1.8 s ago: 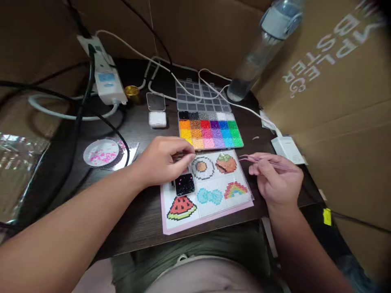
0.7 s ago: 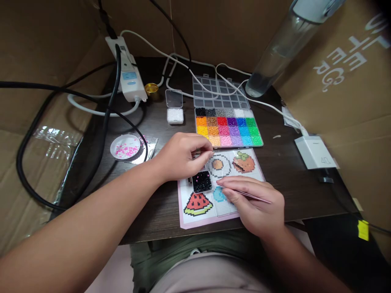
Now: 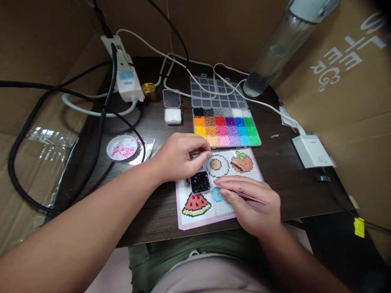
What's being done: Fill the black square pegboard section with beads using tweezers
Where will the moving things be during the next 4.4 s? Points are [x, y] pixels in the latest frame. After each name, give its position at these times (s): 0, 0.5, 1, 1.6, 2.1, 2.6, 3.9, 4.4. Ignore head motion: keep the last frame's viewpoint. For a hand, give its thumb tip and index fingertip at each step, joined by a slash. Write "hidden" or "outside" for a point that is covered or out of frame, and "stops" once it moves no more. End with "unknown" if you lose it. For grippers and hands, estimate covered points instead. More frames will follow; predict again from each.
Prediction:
pink tweezers: [237, 192] [240, 191] [243, 194] [293, 182] [276, 178] stops
right hand: [221, 190]/[216, 190] [224, 189]/[218, 188] [226, 191]/[222, 191] [275, 177]/[274, 177] [260, 172]/[257, 171] [259, 173]/[256, 171] [262, 170]/[259, 168] [258, 169]/[257, 165]

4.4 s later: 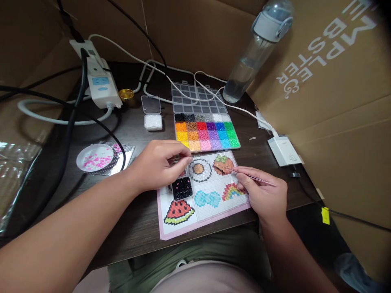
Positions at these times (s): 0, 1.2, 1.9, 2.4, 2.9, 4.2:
pink tweezers: [252, 177] [252, 177] [253, 177] [253, 177] [253, 175] [261, 192]
right hand: [237, 172]/[236, 169] [238, 173]/[237, 168] [238, 173]/[238, 169] [238, 173]/[238, 168] [238, 172]/[239, 166] [248, 190]/[245, 176]

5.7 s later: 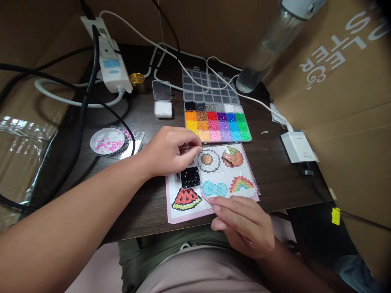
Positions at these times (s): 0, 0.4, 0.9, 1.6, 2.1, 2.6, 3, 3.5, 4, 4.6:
pink tweezers: [223, 214] [218, 213] [219, 212] [244, 221] [255, 174] [229, 189] [227, 188] [225, 188] [225, 189] [232, 191]
right hand: [216, 222]/[214, 213] [210, 222]/[208, 214] [210, 221]/[207, 213] [239, 236]/[226, 210] [241, 175]/[243, 166] [215, 189]/[209, 186] [214, 188]/[207, 186] [212, 188]/[206, 185] [213, 189]/[206, 188] [217, 190]/[212, 187]

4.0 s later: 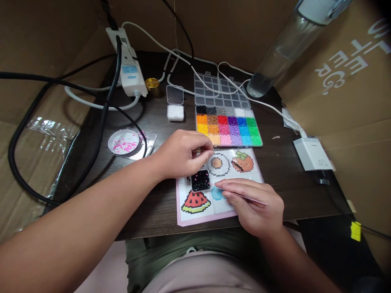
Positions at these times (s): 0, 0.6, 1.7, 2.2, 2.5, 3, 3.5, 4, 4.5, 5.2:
pink tweezers: [237, 194] [245, 196] [290, 183] [278, 180] [277, 179] [275, 179] [277, 179] [284, 181] [237, 201] [233, 201]
right hand: [225, 193]/[218, 191] [229, 194]/[225, 191] [273, 176]/[272, 173] [265, 175]/[262, 172] [263, 175]/[260, 172] [263, 175]/[259, 172] [264, 175]/[261, 172] [270, 175]/[266, 174] [224, 198]/[218, 195] [221, 197]/[215, 196]

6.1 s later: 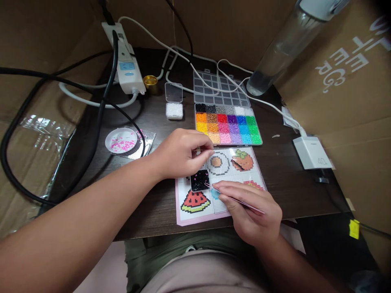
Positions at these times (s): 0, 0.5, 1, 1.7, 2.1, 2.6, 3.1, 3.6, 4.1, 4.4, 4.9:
pink tweezers: [235, 199] [235, 199] [233, 198] [239, 201] [246, 204] [283, 186] [274, 181] stops
right hand: [221, 196]/[214, 193] [222, 197]/[215, 194] [220, 197]/[213, 194] [226, 197]/[220, 193] [232, 201]/[231, 194] [268, 181]/[266, 178] [262, 177]/[260, 172] stops

